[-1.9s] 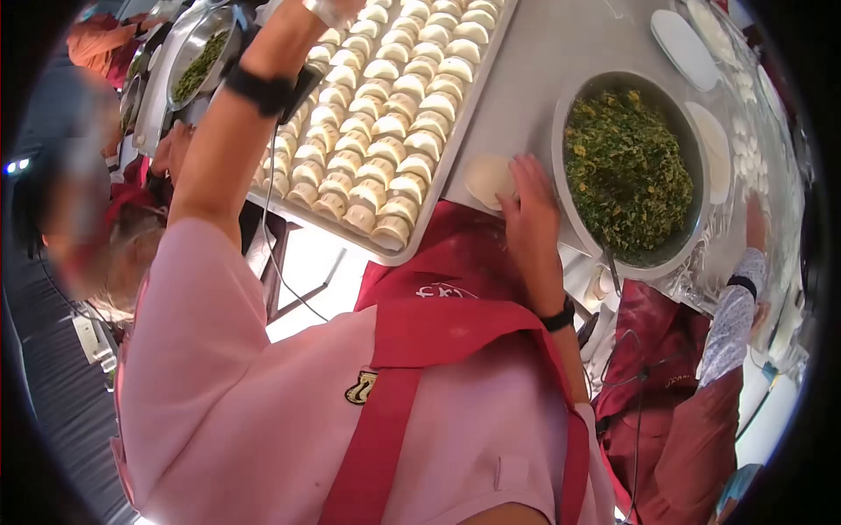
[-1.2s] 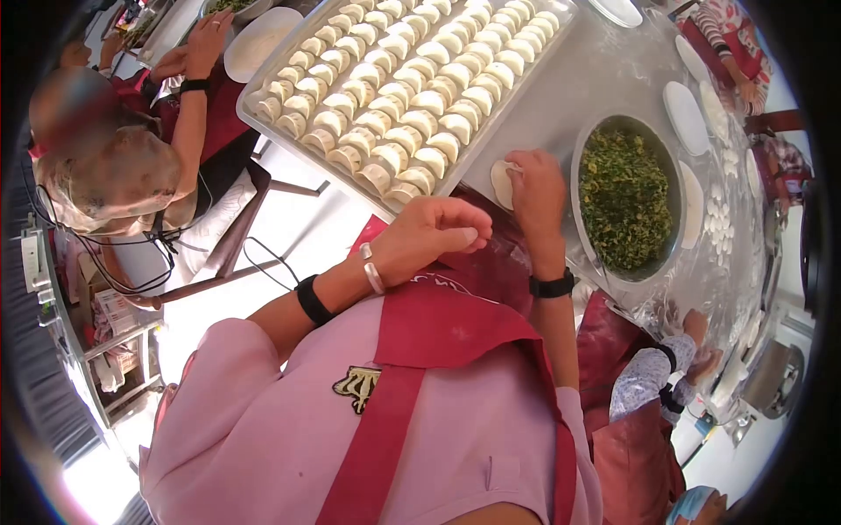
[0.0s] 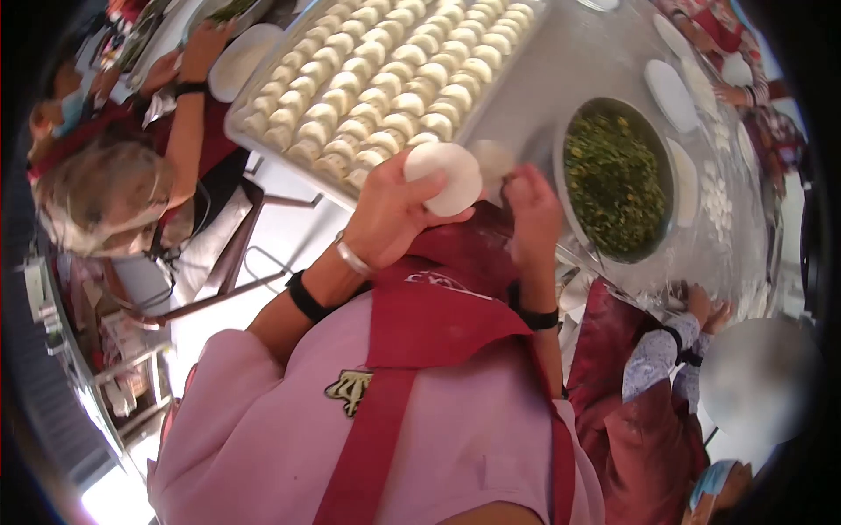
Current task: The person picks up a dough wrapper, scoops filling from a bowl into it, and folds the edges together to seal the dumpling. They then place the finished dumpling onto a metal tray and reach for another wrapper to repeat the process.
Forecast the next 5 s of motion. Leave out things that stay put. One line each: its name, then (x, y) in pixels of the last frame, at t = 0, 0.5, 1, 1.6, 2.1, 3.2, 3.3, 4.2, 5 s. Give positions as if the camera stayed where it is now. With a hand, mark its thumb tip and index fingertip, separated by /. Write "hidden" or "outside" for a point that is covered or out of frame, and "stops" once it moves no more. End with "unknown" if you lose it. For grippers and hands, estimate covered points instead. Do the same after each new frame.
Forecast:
round dough wrapper (dumpling): (443, 179) (504, 214) (543, 211) (538, 188) (554, 168) (604, 167) (603, 165) (598, 185) (582, 190)
flat metal filling spatula: (590, 253) (590, 253) (628, 241) (626, 214) (628, 210) (632, 224) (636, 225) (640, 227) (627, 224)
left hand: (440, 169)/(455, 155) (519, 213)/(526, 202) (557, 212)/(566, 200) (551, 181)/(560, 174) (566, 155)/(573, 150) (600, 128)/(621, 143) (597, 128)/(620, 142) (597, 146)/(615, 161) (588, 150)/(607, 172)
right hand: (519, 179)/(519, 168) (599, 278)/(631, 265) (649, 252)/(649, 246) (641, 212)/(636, 208) (651, 219)/(644, 213) (657, 256)/(656, 243) (656, 255)/(657, 244) (671, 248)/(665, 235) (665, 248)/(659, 239)

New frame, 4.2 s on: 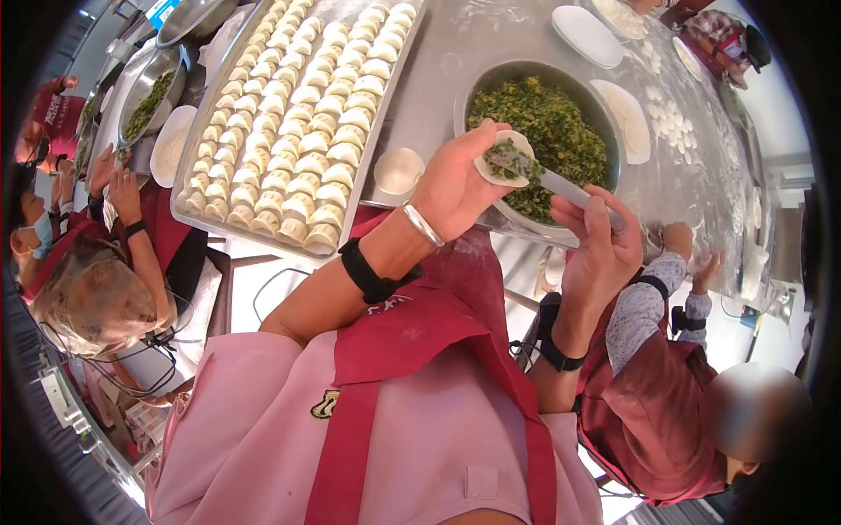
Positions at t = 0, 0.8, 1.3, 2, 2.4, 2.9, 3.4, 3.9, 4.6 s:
round dough wrapper (dumpling): (505, 159) (486, 172) (486, 181) (471, 175) (477, 180) (476, 175) (484, 199) (483, 203) (483, 171)
flat metal filling spatula: (562, 188) (552, 188) (549, 199) (554, 202) (554, 213) (523, 225) hidden hidden hidden
left hand: (481, 122)/(512, 128) (471, 130)/(504, 143) (467, 136)/(504, 155) (453, 138)/(485, 150) (462, 147)/(490, 152) (461, 149)/(487, 147) (476, 180)/(500, 175) (501, 216)/(512, 203) (474, 178)/(476, 144)
right hand: (601, 199)/(593, 186) (600, 200)/(592, 192) (592, 206)/(581, 196) (598, 222)/(596, 212) (601, 235)/(597, 223) (527, 238)/(534, 219) (501, 218)/(509, 210) (503, 203)/(507, 196) (499, 192)/(515, 166)

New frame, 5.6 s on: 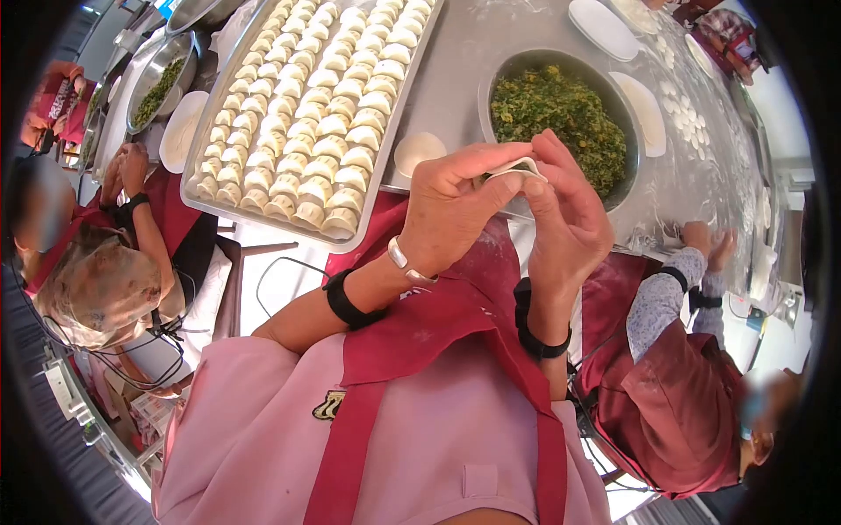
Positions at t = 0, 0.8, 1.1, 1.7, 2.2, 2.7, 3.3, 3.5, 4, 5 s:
round dough wrapper (dumpling): (515, 172) (505, 178) (502, 191) (513, 171) (511, 172) (505, 172) (500, 168) (498, 177) (506, 178) (509, 199)
left hand: (515, 179)/(524, 147) (499, 186)/(517, 153) (501, 198)/(514, 151) (509, 190)/(516, 149) (510, 193)/(522, 147) (506, 193)/(512, 150) (507, 185)/(512, 145) (503, 194)/(512, 155) (513, 190)/(525, 144) (508, 199)/(518, 142)
right hand: (525, 179)/(536, 160) (512, 188)/(526, 164) (507, 199)/(518, 179) (530, 182)/(537, 168) (527, 181)/(532, 169) (517, 185)/(525, 167) (509, 181)/(519, 160) (507, 184)/(515, 164) (512, 178)/(520, 166) (503, 194)/(508, 172)

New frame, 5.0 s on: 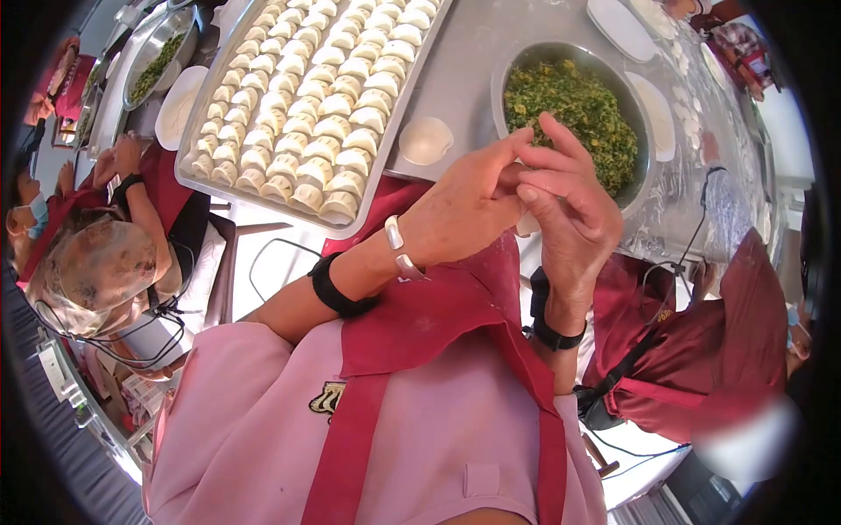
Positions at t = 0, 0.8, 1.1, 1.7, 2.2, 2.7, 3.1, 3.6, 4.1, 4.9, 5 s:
round dough wrapper (dumpling): (523, 197) (532, 178) (533, 174) (545, 183) (546, 185) (534, 197) (512, 218) (521, 185) (518, 197) (515, 220) (513, 220)
left hand: (521, 197)/(536, 138) (539, 195)/(542, 151) (508, 149)/(543, 141) (519, 171)/(555, 139) (523, 173)/(559, 148) (508, 164)/(557, 165) (505, 171)/(549, 186) (528, 208)/(550, 164) (518, 208)/(535, 173) (520, 216)/(535, 202) (523, 215)/(536, 196)
right hand: (518, 191)/(526, 170) (537, 172)/(540, 143) (552, 161)/(545, 125) (551, 182)/(572, 156) (558, 178)/(567, 164) (542, 195)/(551, 172) (521, 213)/(526, 199) (525, 182)/(536, 165) (520, 190)/(527, 178) (507, 202)/(514, 187) (503, 204)/(511, 185)

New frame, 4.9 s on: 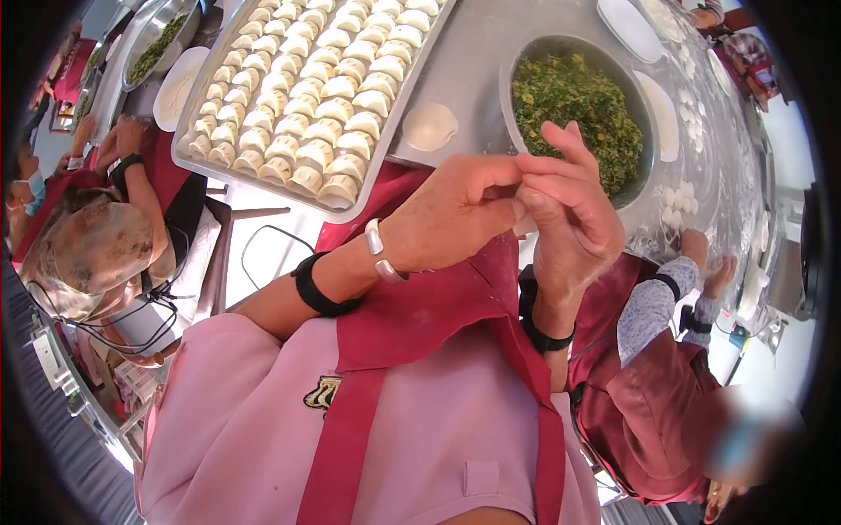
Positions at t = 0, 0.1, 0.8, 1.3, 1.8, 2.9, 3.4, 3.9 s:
round dough wrapper (dumpling): (523, 207) (521, 207) (531, 211) (529, 197) hidden (537, 163) (531, 173) (511, 195)
left hand: (528, 204)/(543, 191) (531, 203)/(544, 185) (540, 213)/(545, 199) (539, 207)/(544, 171) (536, 178)/(556, 163) (509, 128)/(550, 130) (508, 138)/(558, 137) (513, 153)/(554, 162)
right hand: (516, 188)/(524, 174) (512, 190)/(521, 171) (522, 204)/(530, 181) (519, 202)/(533, 160) (530, 175)/(535, 142) (540, 171)/(565, 140) (549, 168)/(554, 148) (522, 176)/(522, 160)

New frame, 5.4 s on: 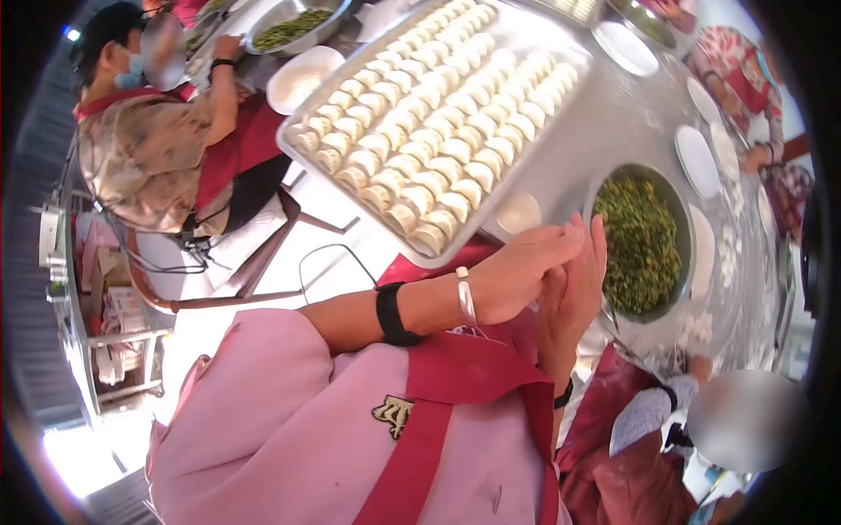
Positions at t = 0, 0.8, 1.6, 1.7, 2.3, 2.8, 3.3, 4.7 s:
round dough wrapper: (518, 213) (518, 213) (518, 213) (518, 213) (506, 212) (510, 259) (556, 286) (576, 225)
flat metal filling spatula: (610, 312) (610, 312) (610, 312) (610, 312) (610, 312) (610, 312) (610, 312) (640, 267)
left hand: (574, 239)/(582, 253) (501, 14)/(513, 8) (519, 47)/(530, 47) (516, 52)/(530, 51) (505, 40)/(523, 39) (504, 244)/(526, 266) (575, 284)/(580, 283) (592, 219)/(599, 218)
right hand: (560, 259)/(572, 227) (564, 303)/(567, 288) (575, 279)/(578, 267) (572, 280)/(574, 266) (503, 231)/(526, 189) (515, 269)/(518, 252) (612, 326)/(628, 316) (663, 277)/(657, 273)

